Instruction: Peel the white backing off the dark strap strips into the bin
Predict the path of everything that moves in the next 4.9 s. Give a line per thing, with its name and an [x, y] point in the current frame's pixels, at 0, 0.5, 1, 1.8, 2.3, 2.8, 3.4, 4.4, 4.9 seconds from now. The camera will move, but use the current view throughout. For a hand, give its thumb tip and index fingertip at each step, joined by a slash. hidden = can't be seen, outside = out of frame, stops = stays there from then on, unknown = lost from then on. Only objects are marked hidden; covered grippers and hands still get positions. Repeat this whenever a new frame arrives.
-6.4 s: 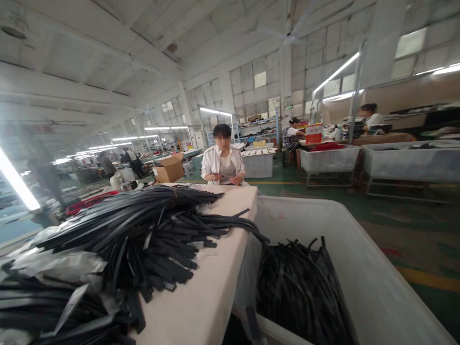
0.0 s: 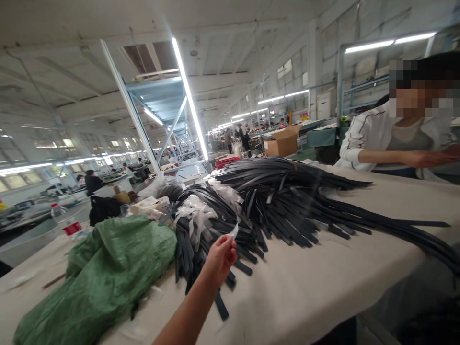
dark strap strip: hidden [309, 314] [314, 344] [311, 332] outside outside outside outside outside
translucent white backing strip: [234, 231] [267, 309] [252, 289] [260, 276] [286, 311] [288, 295] [293, 312] [295, 307] outside
left hand: [235, 236]/[231, 241] [278, 324]/[276, 330] outside [268, 311]/[275, 314] [271, 318]/[276, 314] [312, 344]/outside [311, 329]/[313, 337] outside outside

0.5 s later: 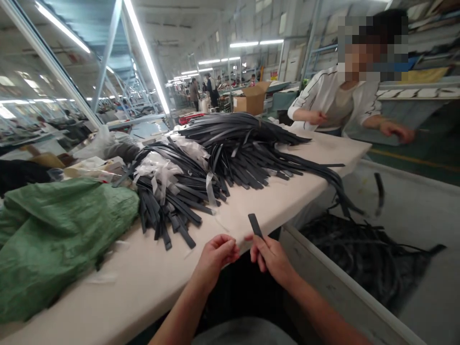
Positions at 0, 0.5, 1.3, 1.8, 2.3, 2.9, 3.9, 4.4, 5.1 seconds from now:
dark strap strip: [257, 230] [257, 246] [256, 240] [264, 247] [270, 250] [271, 268] [276, 283] [344, 292] [342, 310]
translucent white backing strip: [227, 233] [215, 220] [223, 213] [241, 232] [244, 222] [246, 231] [247, 228] [331, 232] [355, 273]
left hand: [234, 240]/[232, 244] [208, 265]/[216, 285] [227, 234]/[233, 235] [229, 238]/[233, 235] [256, 246]/[258, 251] [257, 238]/[257, 242] [266, 253]/[266, 259] [347, 317]/[341, 325] [361, 293]/[350, 298]
right hand: [255, 237]/[246, 242] [254, 254]/[247, 259] [252, 241]/[245, 255] [247, 252]/[247, 259] [264, 253]/[261, 259] [265, 272]/[264, 293] [283, 298]/[278, 317] unknown

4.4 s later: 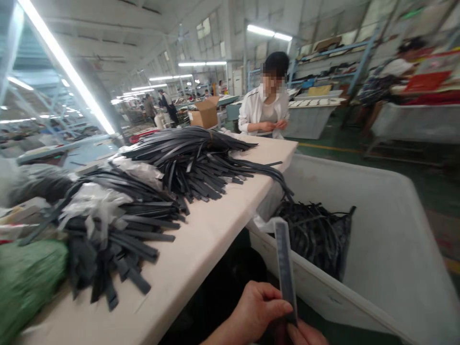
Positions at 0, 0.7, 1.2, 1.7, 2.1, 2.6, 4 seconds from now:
dark strap strip: [287, 278] [292, 293] [291, 290] [286, 278] [278, 290] [286, 295] [257, 253]
translucent white backing strip: [272, 225] [296, 254] [295, 259] [290, 255] [287, 255] [291, 260] [272, 209]
left hand: [290, 302]/[289, 311] [302, 271]/[298, 278] [293, 275]/[291, 285] [290, 267]/[286, 273] [284, 262]/[282, 268] [290, 276]/[289, 285] [265, 244]/[267, 245]

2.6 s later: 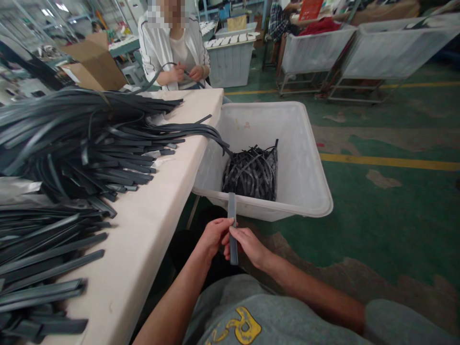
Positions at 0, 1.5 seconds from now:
dark strap strip: [233, 235] [197, 218]
translucent white backing strip: [232, 206] [201, 169]
left hand: [233, 219]/[235, 225] [201, 207]/[207, 205]

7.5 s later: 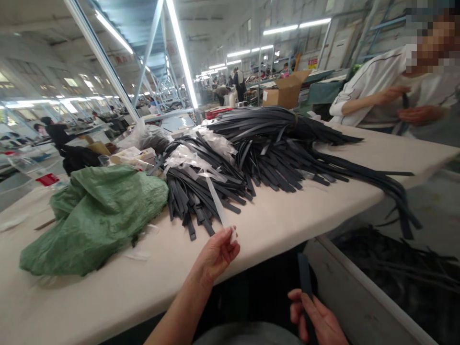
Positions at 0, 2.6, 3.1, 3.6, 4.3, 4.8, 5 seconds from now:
dark strap strip: [306, 283] hidden [260, 231] [296, 277] [292, 260] [292, 291] [287, 289]
translucent white backing strip: [218, 204] hidden [246, 240] [254, 239] [269, 254] [264, 245] [268, 247]
left hand: [232, 230]/[232, 230] outside [259, 262]/[261, 261] [262, 243]/[259, 248] [277, 263]/[282, 264] [275, 249]/[274, 255] [279, 252]/[279, 258]

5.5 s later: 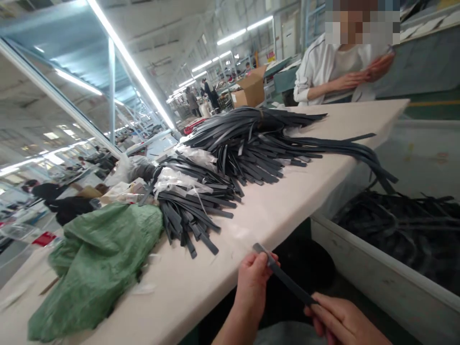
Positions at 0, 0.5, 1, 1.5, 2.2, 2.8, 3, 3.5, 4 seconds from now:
dark strap strip: [287, 280] [392, 267] [428, 283] [382, 288] [389, 322] [369, 289] [386, 296] [370, 299] [351, 303]
translucent white backing strip: [243, 236] [356, 220] [442, 242] [385, 251] [382, 255] [368, 248] [395, 256] [376, 260] [373, 221]
left hand: [268, 253]/[274, 257] [418, 293]/[419, 305] [435, 274]/[435, 287] [391, 264]/[384, 269] [385, 268]/[382, 274] [373, 253]/[371, 261] [388, 272]/[389, 280] [369, 252]/[378, 270] [366, 247]/[356, 237]
right hand: [304, 297]/[304, 319] [379, 310]/[365, 331] [432, 307]/[391, 309] [384, 298]/[354, 305] [385, 285]/[352, 294] [400, 298]/[387, 275] [390, 295]/[367, 279] [396, 328]/[357, 314] [436, 295]/[396, 286]

